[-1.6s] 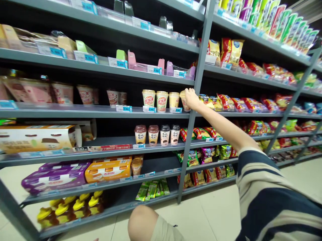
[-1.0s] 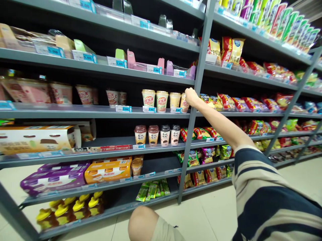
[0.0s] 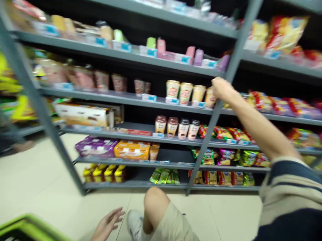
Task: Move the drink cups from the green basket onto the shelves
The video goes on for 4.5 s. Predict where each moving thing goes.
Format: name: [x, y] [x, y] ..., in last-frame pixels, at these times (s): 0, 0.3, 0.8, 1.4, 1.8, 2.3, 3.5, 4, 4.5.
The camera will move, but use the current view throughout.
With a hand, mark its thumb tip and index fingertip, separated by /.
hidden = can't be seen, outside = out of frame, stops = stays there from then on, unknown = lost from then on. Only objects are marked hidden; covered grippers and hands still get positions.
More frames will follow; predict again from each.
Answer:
purple drink cup: hidden outside outside outside [93, 218] [90, 214] [98, 203] [109, 195] [99, 192]
left hand: [121, 212]/[122, 211] [131, 226]/[132, 223] unknown
right hand: [213, 88]/[214, 85] [162, 139]/[159, 136] outside outside [94, 188]/[96, 203] [93, 203]/[94, 189] [98, 200]/[103, 179] [109, 196]/[112, 182] [105, 185]/[113, 168]

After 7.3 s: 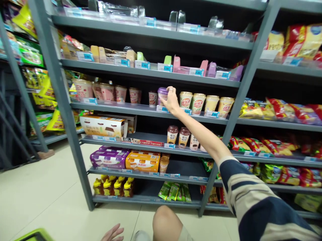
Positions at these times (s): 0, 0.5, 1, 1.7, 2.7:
purple drink cup: [163, 97] [143, 116] [146, 196] [141, 218] [154, 194]
right hand: [162, 100]/[167, 91] [144, 126]/[142, 119] [141, 209]/[150, 180] [145, 204]/[149, 198] [160, 189]/[164, 180]

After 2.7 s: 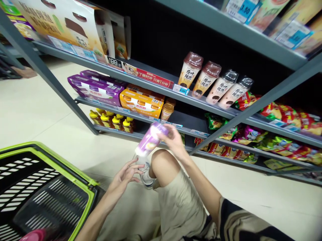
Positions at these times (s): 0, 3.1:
purple drink cup: [150, 140] [167, 124]
pink drink cup: [33, 236] [68, 169]
left hand: [134, 167]/[138, 161] [76, 174]/[102, 163]
right hand: [158, 135]/[163, 127] [54, 151]/[78, 148]

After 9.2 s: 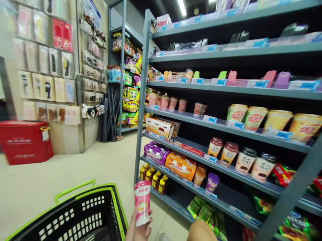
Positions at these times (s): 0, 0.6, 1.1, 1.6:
pink drink cup: [142, 203] [140, 200] [144, 201] [149, 202]

